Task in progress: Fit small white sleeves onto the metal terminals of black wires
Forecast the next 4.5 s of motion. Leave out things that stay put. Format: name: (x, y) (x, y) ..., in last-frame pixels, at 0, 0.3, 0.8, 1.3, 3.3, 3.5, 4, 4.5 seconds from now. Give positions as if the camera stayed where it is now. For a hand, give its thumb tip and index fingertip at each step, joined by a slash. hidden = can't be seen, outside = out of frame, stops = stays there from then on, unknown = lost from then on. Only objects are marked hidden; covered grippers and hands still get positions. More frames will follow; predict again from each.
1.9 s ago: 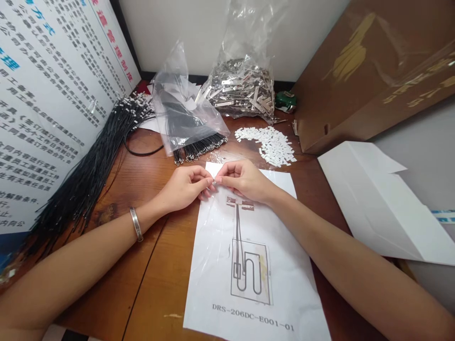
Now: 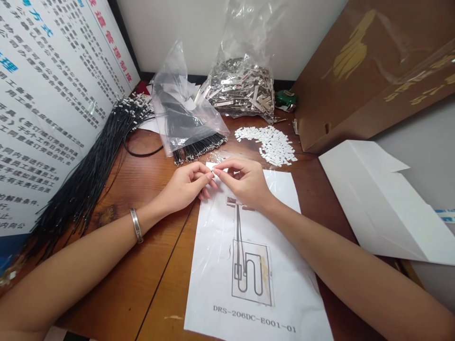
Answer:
thin black wire with metal terminal: (181, 236) (192, 220) (214, 182) (118, 168) hidden hidden hidden hidden
left hand: (218, 176)/(213, 180) (219, 183)/(218, 183) (217, 185)/(219, 181) (132, 106)/(129, 104) (140, 166)/(130, 172) (169, 153)/(170, 157) (182, 156)/(176, 163) (176, 153)/(175, 161)
right hand: (215, 171)/(213, 173) (245, 142)/(244, 145) (282, 128)/(274, 131) (270, 130)/(267, 132) (246, 150)/(241, 152) (246, 149)/(241, 152) (246, 147)/(240, 147) (238, 151)/(226, 144)

